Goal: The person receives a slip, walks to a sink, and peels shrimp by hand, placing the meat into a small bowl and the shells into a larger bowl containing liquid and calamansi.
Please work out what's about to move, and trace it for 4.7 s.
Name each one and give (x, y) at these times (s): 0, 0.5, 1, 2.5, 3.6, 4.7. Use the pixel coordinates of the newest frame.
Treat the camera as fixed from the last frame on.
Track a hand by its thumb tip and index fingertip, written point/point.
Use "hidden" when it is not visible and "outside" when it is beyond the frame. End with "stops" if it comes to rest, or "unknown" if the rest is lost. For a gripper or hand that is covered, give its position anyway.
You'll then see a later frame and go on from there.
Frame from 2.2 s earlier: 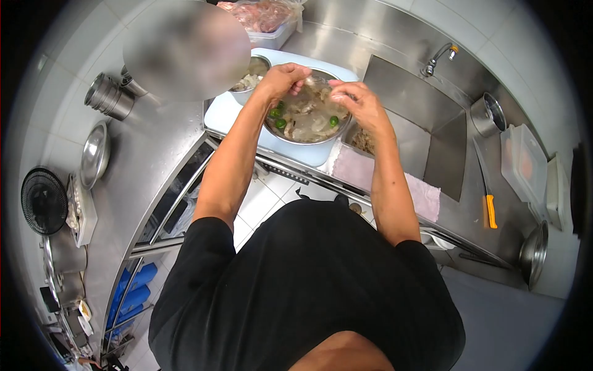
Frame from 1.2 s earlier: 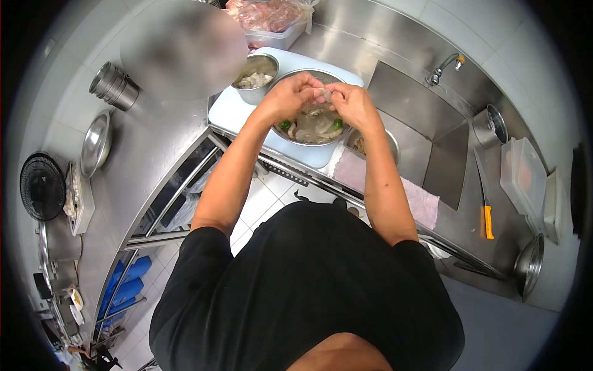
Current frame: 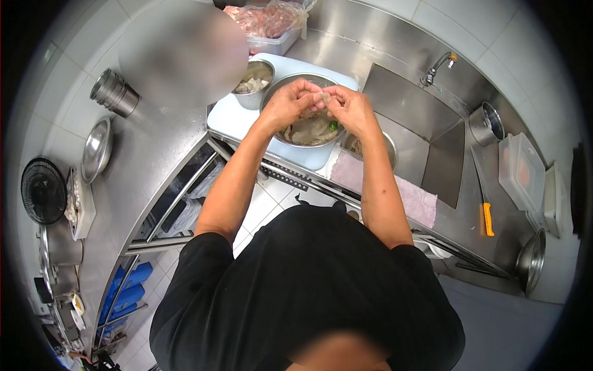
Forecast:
raw shrimp: (323, 97) (323, 102) (321, 99) (290, 75) hidden hidden
left hand: (319, 95)/(319, 95) (313, 96)/(317, 96) (309, 96)/(313, 94) (291, 74)/(298, 76) (298, 99)/(295, 89) (296, 101)/(300, 93)
right hand: (331, 97)/(324, 92) (329, 99)/(320, 96) (324, 95)/(317, 96) (315, 99)/(317, 103) (311, 100)/(309, 87) (374, 110)/(375, 105)

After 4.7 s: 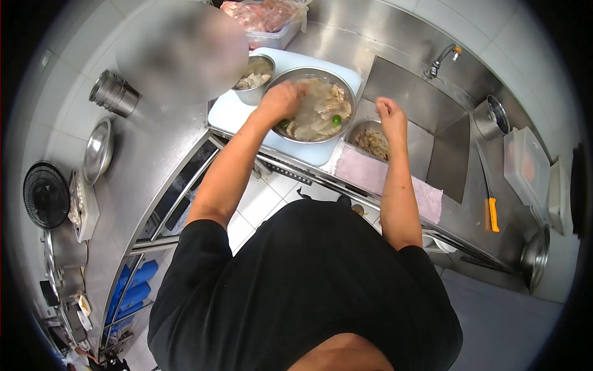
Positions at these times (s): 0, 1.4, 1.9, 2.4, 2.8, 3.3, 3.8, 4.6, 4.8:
raw shrimp: (305, 90) (323, 93) (319, 86) (315, 82) (310, 81) (312, 76) (308, 80) (305, 83) (303, 80)
left hand: (297, 96)/(301, 87) (317, 92)/(317, 88) (312, 86)/(311, 82) (311, 86)/(314, 76) (302, 84)/(299, 75) (311, 81)/(316, 83) (308, 85)/(310, 85) (299, 80)/(308, 82) (301, 82)/(305, 82)
right hand: (378, 104)/(379, 99) (330, 93)/(321, 88) (326, 88)/(317, 82) (321, 84)/(320, 79) (326, 87)/(328, 84) (312, 95)/(315, 95) (329, 87)/(325, 82) (371, 86)/(369, 80) (384, 109)/(387, 100)

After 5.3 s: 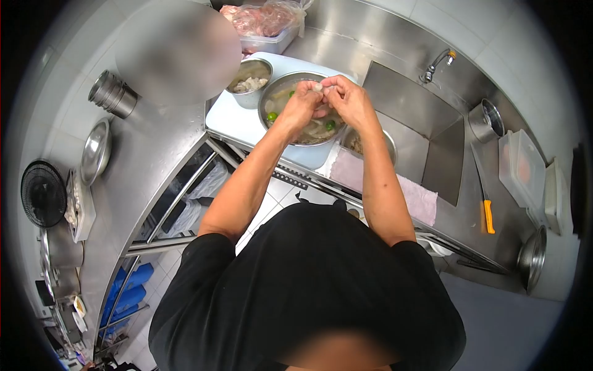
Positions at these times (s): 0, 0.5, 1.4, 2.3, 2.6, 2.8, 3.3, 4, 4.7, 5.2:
raw shrimp: (319, 87) (277, 68) hidden hidden hidden hidden hidden hidden hidden hidden
raw shrimp: hidden hidden (313, 84) (316, 92) (316, 95) (312, 92) (305, 85) (305, 104) (309, 85) (307, 86)
left hand: (322, 91)/(322, 87) (275, 67)/(276, 62) (311, 88)/(314, 86) (308, 113)/(310, 105) (312, 99)/(313, 91) (312, 93)/(308, 87) (306, 88)/(303, 87) (302, 104)/(299, 104) (302, 88)/(308, 80) (306, 89)/(304, 88)
right hand: (329, 92)/(324, 86) (374, 94)/(373, 91) (323, 90)/(320, 83) (363, 101)/(364, 93) (317, 104)/(315, 90) (316, 99)/(315, 91) (345, 95)/(344, 93) (315, 109)/(315, 100) (321, 90)/(315, 87) (308, 94)/(311, 100)

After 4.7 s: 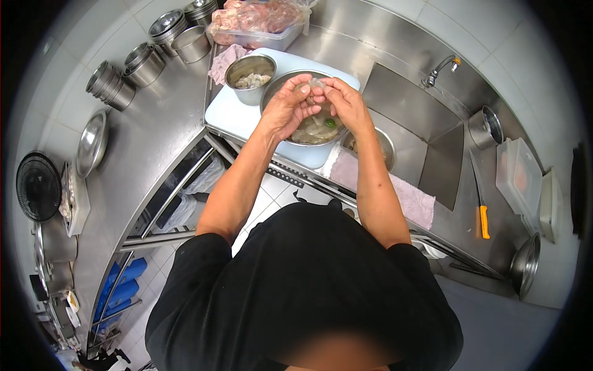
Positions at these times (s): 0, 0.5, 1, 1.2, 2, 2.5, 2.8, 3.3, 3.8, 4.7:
raw shrimp: (315, 84) (312, 85) (297, 77) (321, 78) hidden hidden hidden hidden hidden hidden
raw shrimp: hidden hidden hidden hidden hidden (309, 94) (319, 90) (323, 96) stops
left hand: (308, 88)/(313, 80) (311, 88)/(309, 87) (299, 67)/(303, 71) (310, 72)/(310, 72) (288, 119)/(284, 114) (310, 89)/(308, 89) (321, 98)/(321, 86) (316, 92)/(319, 92) (298, 108)/(301, 103) (310, 93)/(312, 91)
right hand: (326, 90)/(320, 87) (313, 93)/(315, 100) (315, 92)/(320, 98) (325, 92)/(329, 95) (374, 112)/(378, 102) (308, 103)/(314, 96) (319, 89)/(320, 87) (331, 100)/(330, 98) (384, 118)/(381, 109) (324, 95)/(317, 90)

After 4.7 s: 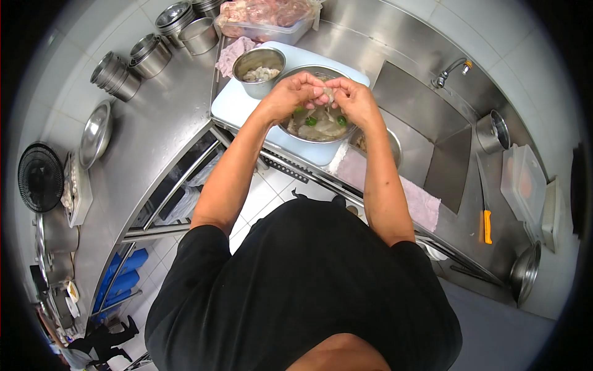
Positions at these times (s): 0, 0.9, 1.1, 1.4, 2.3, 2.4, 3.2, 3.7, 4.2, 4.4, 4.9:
raw shrimp: (329, 94) (327, 76) (322, 71) (287, 51) hidden hidden hidden hidden hidden hidden hidden
raw shrimp: hidden hidden hidden hidden (332, 85) (332, 86) (325, 96) (328, 95) (337, 96) (334, 100) (325, 96)
left hand: (321, 89)/(322, 87) (325, 79)/(327, 81) (323, 74)/(327, 77) (286, 57)/(278, 52) (328, 87)/(328, 77) (328, 85)/(326, 81) (326, 96)/(323, 98) (321, 92)/(323, 92) (330, 103)/(332, 88) (331, 108)/(330, 101) (324, 87)/(330, 89)
right hand: (335, 92)/(327, 86) (328, 91)/(329, 93) (326, 92)/(327, 94) (367, 94)/(364, 94) (334, 92)/(333, 82) (333, 90)/(333, 84) (366, 100)/(365, 90) (335, 93)/(329, 90) (335, 97)/(339, 94) (339, 102)/(341, 98) (327, 104)/(329, 102)

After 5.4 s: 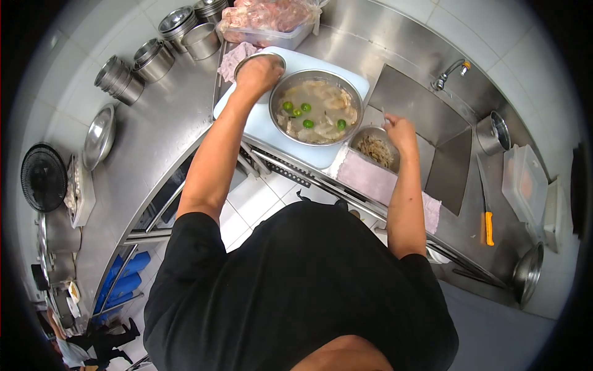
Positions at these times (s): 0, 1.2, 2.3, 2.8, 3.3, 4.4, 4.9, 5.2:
raw shrimp: hidden (326, 92) (328, 107) (328, 106) (314, 99) hidden hidden hidden
left hand: (281, 71)/(278, 61) (321, 84)/(325, 87) (320, 106)/(323, 101) (323, 110)/(321, 100) (311, 101)/(313, 93) (324, 101)/(323, 97) (330, 92)/(325, 88) (329, 91)/(329, 93)
right hand: (385, 120)/(387, 118) (336, 99)/(333, 94) (334, 108)/(327, 103) (328, 110)/(331, 105) (389, 117)/(389, 109) (359, 111)/(358, 98) (331, 98)/(332, 84) (337, 100)/(336, 96)

